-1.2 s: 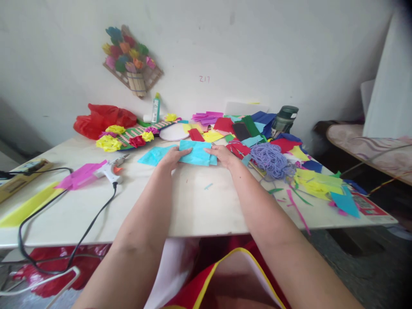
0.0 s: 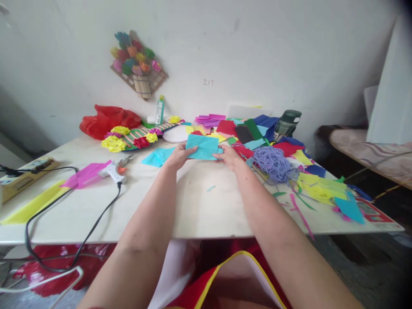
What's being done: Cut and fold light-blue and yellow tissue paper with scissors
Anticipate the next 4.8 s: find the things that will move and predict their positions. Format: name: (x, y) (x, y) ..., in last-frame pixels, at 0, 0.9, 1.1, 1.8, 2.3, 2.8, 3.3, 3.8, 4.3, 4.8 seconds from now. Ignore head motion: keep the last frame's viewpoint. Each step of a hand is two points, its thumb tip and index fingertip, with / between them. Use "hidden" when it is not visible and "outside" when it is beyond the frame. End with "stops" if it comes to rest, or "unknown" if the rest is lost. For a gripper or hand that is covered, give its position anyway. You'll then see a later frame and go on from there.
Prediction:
folded light-blue tissue paper stack: (202, 148) (199, 150) (198, 150) (193, 148) (189, 145) (181, 140) (181, 140) stops
black-handled scissors: hidden hidden hidden (224, 155) (223, 154) (219, 146) (212, 156) (207, 153) stops
left hand: (199, 148)/(200, 146) (197, 150)/(194, 148) (197, 151)/(194, 149) (192, 148)/(189, 147) (188, 146)/(186, 144) (179, 143)/(176, 140) (179, 143)/(177, 141) stops
right hand: (212, 155)/(212, 147) (208, 155)/(209, 147) (207, 155)/(208, 146) (225, 147)/(225, 146) (227, 157)/(227, 153) (216, 146)/(216, 147) (209, 150)/(208, 156) (204, 152)/(207, 159) (202, 152)/(205, 157) (201, 152)/(204, 157)

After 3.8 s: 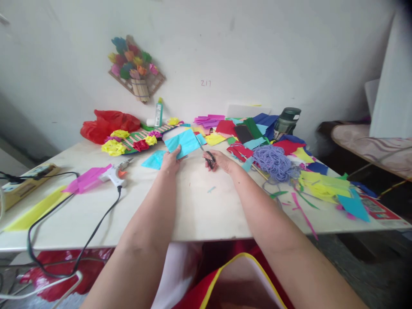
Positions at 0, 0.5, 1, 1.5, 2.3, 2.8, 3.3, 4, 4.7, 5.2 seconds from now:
black-handled scissors: (206, 154) (205, 154) (205, 154) (205, 154) (206, 153) (205, 154) (206, 154) (206, 154) (212, 158) (211, 163)
small light-blue paper offcut: hidden hidden hidden hidden hidden hidden hidden (206, 142) (208, 151) (208, 151)
right hand: (203, 153)/(206, 160) (202, 154)/(204, 158) (201, 153)/(203, 158) (199, 156)/(203, 158) (200, 154)/(204, 158) (199, 154)/(203, 157) (200, 153)/(204, 157) (200, 151)/(204, 157) (203, 158)/(207, 160) (206, 161)/(211, 165)

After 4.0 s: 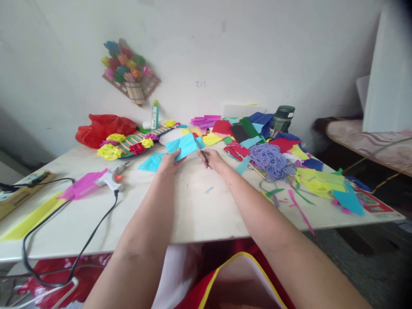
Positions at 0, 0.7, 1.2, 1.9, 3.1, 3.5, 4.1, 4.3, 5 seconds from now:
folded light-blue tissue paper stack: (182, 147) (175, 144) (175, 144) (174, 143) (166, 148) (168, 154) stops
black-handled scissors: (203, 154) (209, 158) (209, 163) stops
small light-blue paper offcut: (201, 143) (204, 152) (204, 152) hidden hidden hidden hidden hidden hidden
left hand: (181, 149)/(176, 144) (175, 146)/(171, 145) (174, 146)/(170, 145) (172, 145)/(169, 146) (164, 149)/(165, 153) (168, 150)/(150, 143) (211, 167)/(209, 160) (212, 171)/(208, 159) (210, 168)/(208, 158)
right hand: (196, 152)/(201, 158) (200, 159)/(204, 160) (203, 162)/(208, 166) (205, 166)/(206, 162) (200, 147)/(199, 145) (198, 147)/(197, 147) (218, 147)/(218, 145) (219, 144)/(217, 144) (217, 148)/(215, 144)

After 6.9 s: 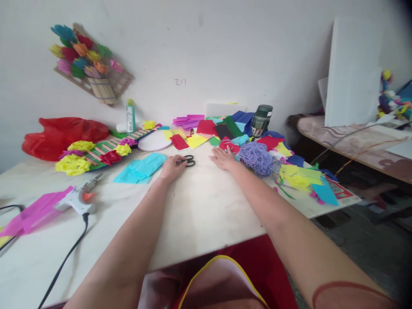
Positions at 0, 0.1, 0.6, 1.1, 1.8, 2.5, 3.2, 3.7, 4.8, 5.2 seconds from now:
light-blue tissue paper strip: (127, 175) (127, 175) (127, 175) (127, 175) (127, 175) (127, 175) (127, 175) hidden hidden (147, 175)
black-handled scissors: (187, 160) (187, 161) (191, 168) (191, 167) (192, 168) (190, 169) (177, 168) (205, 163) (222, 162) (222, 162)
bunch of red and blue paper scraps: (229, 147) (231, 146) (236, 145) (240, 137) (241, 140) stops
left hand: (186, 163)/(185, 160) (187, 163)/(186, 161) (191, 166)/(190, 165) (192, 166)/(191, 165) (193, 167)/(191, 166) (183, 155)/(184, 154) (146, 163)/(138, 159) (145, 166)/(134, 162) (141, 165)/(131, 164) (144, 164)/(129, 166)
right hand: (210, 156)/(212, 150) (212, 154)/(214, 149) (220, 150)/(221, 144) (234, 138)/(232, 134) unknown

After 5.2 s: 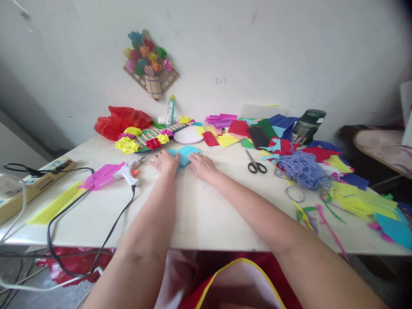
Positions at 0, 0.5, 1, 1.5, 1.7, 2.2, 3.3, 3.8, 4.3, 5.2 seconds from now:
folded light-blue tissue paper stack: (186, 154) (185, 154) (189, 149) (206, 145) (210, 147) (217, 144) (229, 144) (232, 139) (234, 135) (236, 135)
light-blue tissue paper strip: (180, 164) (177, 164) (183, 162) (197, 161) (201, 162) (207, 158) (211, 151) (208, 153) (208, 153) (209, 156)
left hand: (178, 153)/(166, 153) (174, 148)/(164, 150) (184, 150)/(181, 151) (199, 148)/(197, 147) (193, 142)/(199, 147) (203, 149)/(209, 144) (203, 151)/(199, 139) (195, 155)/(199, 149) (199, 156)/(200, 146) (201, 148)/(200, 140)
right hand: (192, 166)/(188, 157) (191, 165)/(188, 164) (194, 159)/(191, 151) (208, 147)/(209, 146) (213, 148)/(214, 147) (220, 145)/(220, 144) (234, 144)/(234, 143) unknown

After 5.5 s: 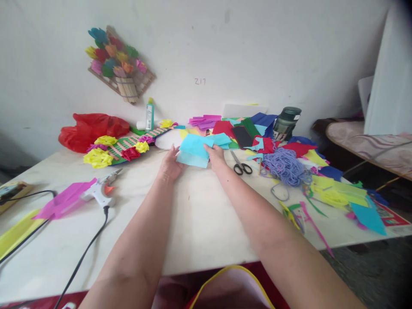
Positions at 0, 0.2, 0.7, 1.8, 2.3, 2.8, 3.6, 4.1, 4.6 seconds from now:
light-blue tissue paper strip: (194, 151) (194, 150) (189, 151) (187, 153) (195, 153) (191, 162) (198, 161) stops
left hand: (175, 144)/(182, 145) (182, 148)/(184, 143) (184, 150)/(181, 147) (189, 152)/(190, 151) (178, 151)/(176, 154) (179, 156)/(177, 160) (178, 160)/(169, 151) (197, 163)/(196, 154) (196, 165)/(193, 158)
right hand: (204, 145)/(204, 144) (204, 145)/(204, 145) (201, 149)/(203, 145) (195, 153)/(192, 147) (220, 150)/(221, 141) (199, 157)/(203, 154) (227, 151)/(229, 146) (205, 153)/(203, 147) (199, 162)/(201, 155)

